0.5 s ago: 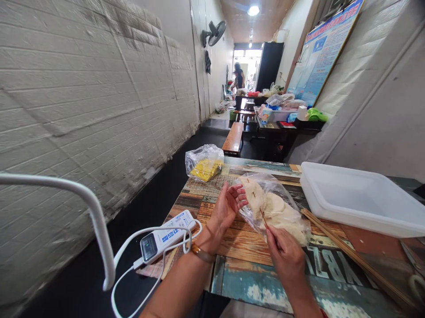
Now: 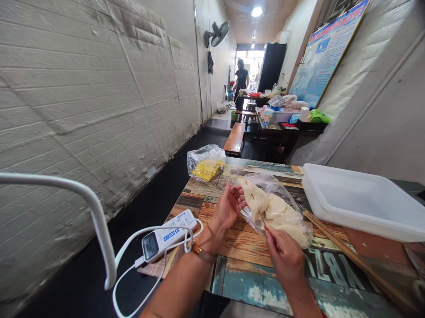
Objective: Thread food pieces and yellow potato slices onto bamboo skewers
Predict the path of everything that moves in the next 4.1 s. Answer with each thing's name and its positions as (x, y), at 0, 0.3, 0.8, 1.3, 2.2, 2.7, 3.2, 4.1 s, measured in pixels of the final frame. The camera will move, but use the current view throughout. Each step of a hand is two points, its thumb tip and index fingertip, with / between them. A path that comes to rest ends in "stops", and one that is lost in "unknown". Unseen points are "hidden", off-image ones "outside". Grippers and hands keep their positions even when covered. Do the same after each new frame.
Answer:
bamboo skewer: (264, 222) (263, 221) (262, 222) (261, 222) (270, 216) (287, 213) (288, 219) (300, 228)
pale flat food slice: (255, 198) (254, 198) (254, 199) (253, 199) (259, 194) (276, 189) (276, 196) (282, 204)
left hand: (229, 183)/(240, 188) (230, 183)/(241, 188) (230, 183)/(240, 189) (230, 183)/(240, 189) (231, 183)/(243, 187) (232, 183)/(240, 185) (244, 188)/(245, 188) (254, 214)/(258, 211)
right hand: (267, 234)/(264, 229) (267, 234)/(264, 229) (267, 235)/(263, 229) (266, 235)/(261, 230) (272, 229)/(269, 224) (291, 227)/(289, 221) (293, 235)/(291, 228) (305, 243)/(299, 236)

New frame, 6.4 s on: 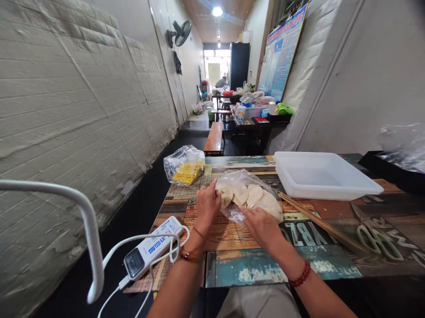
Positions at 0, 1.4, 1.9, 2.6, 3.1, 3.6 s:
bundle of bamboo skewers: (319, 223) (317, 207) (289, 200) (294, 204) (299, 204) hidden
left hand: (217, 191)/(217, 178) (244, 202)/(246, 189) (263, 220)/(260, 224) (263, 226)/(261, 230) (257, 227)/(256, 232) (244, 217)/(240, 219)
right hand: (248, 218)/(240, 209) (311, 200)/(310, 196) (289, 185)/(291, 189) (291, 194)/(293, 196) (301, 192)/(301, 195) unknown

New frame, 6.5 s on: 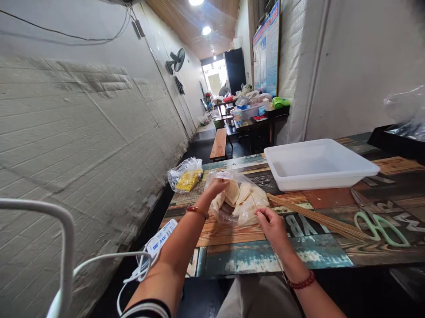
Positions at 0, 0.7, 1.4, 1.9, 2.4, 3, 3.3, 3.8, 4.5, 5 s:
bamboo skewer: (271, 238) (256, 228) (244, 220) (240, 220) (240, 219) (240, 218) stops

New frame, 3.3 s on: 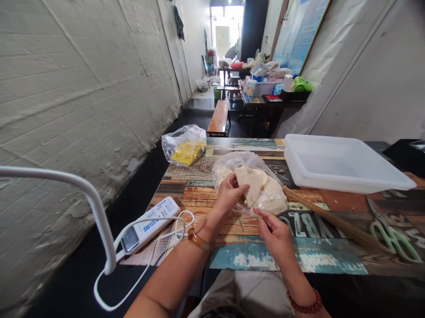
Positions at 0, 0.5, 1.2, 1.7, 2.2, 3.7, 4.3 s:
left hand: (253, 187)/(247, 175) (249, 185)/(245, 178) (247, 190)/(246, 179) (249, 192)/(249, 180) (251, 192)/(251, 182) (247, 190)/(249, 187) (247, 188)/(247, 188)
right hand: (259, 218)/(253, 210) (259, 219)/(254, 211) (262, 221)/(258, 211) (262, 218)/(258, 210) (260, 215)/(259, 217) (257, 211)/(257, 217) (256, 207)/(257, 217)

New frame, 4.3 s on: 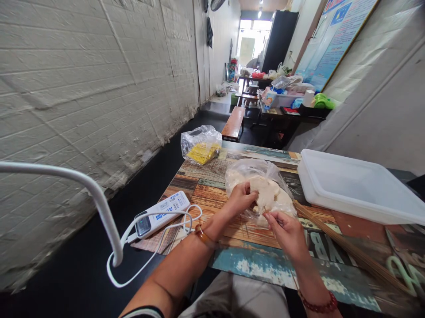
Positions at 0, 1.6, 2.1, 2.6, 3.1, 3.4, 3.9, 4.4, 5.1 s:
bamboo skewer: (265, 211) (267, 214) (265, 213) (277, 234) (273, 229) (274, 227) (275, 227) (275, 226) (274, 224)
pale flat food slice: (263, 193) (262, 193) (262, 193) (272, 212) (269, 208) (270, 205) stops
left hand: (259, 194)/(259, 194) (252, 178)/(256, 184) (256, 182)/(257, 185) (271, 203)/(268, 205) (267, 200)/(267, 200) (267, 193)/(264, 199) (265, 193)/(262, 200) (264, 196)/(261, 200) (265, 197)/(262, 195)
right hand: (266, 214)/(265, 224) (269, 220)/(267, 220) (268, 221)/(266, 222) (278, 244)/(277, 244) (275, 236)/(272, 239) (278, 234)/(274, 236) (279, 234)/(274, 235) (278, 233)/(274, 236) (278, 231)/(273, 233)

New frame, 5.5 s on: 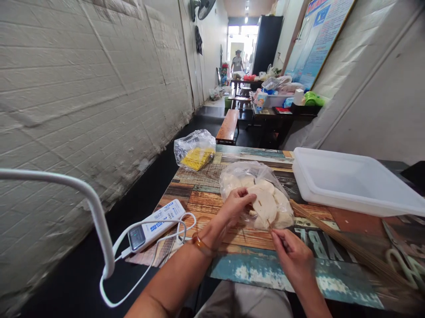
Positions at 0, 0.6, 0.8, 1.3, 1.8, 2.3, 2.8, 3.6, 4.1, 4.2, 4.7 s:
bamboo skewer: (270, 227) (270, 226) (269, 226) (266, 223) (263, 218) (262, 221) (259, 217) (253, 218) (253, 217) stops
pale flat food slice: (264, 205) (262, 204) (261, 204) (260, 202) (260, 198) (257, 196) (255, 195) (251, 197) (250, 196) stops
left hand: (258, 195)/(256, 198) (252, 195)/(253, 198) (253, 196)/(253, 198) (253, 194)/(254, 199) (251, 187)/(257, 192) (255, 193)/(257, 188) (259, 199)/(257, 189) (248, 186)/(249, 186) (244, 183)/(248, 184) stops
right hand: (274, 235)/(270, 237) (273, 234)/(271, 236) (272, 234)/(271, 236) (271, 231)/(269, 233) (266, 224)/(265, 224) (265, 234)/(260, 233) (261, 228)/(257, 234) (256, 228)/(253, 234) (256, 228)/(253, 232) (256, 228)/(253, 233) (254, 226)/(250, 230)

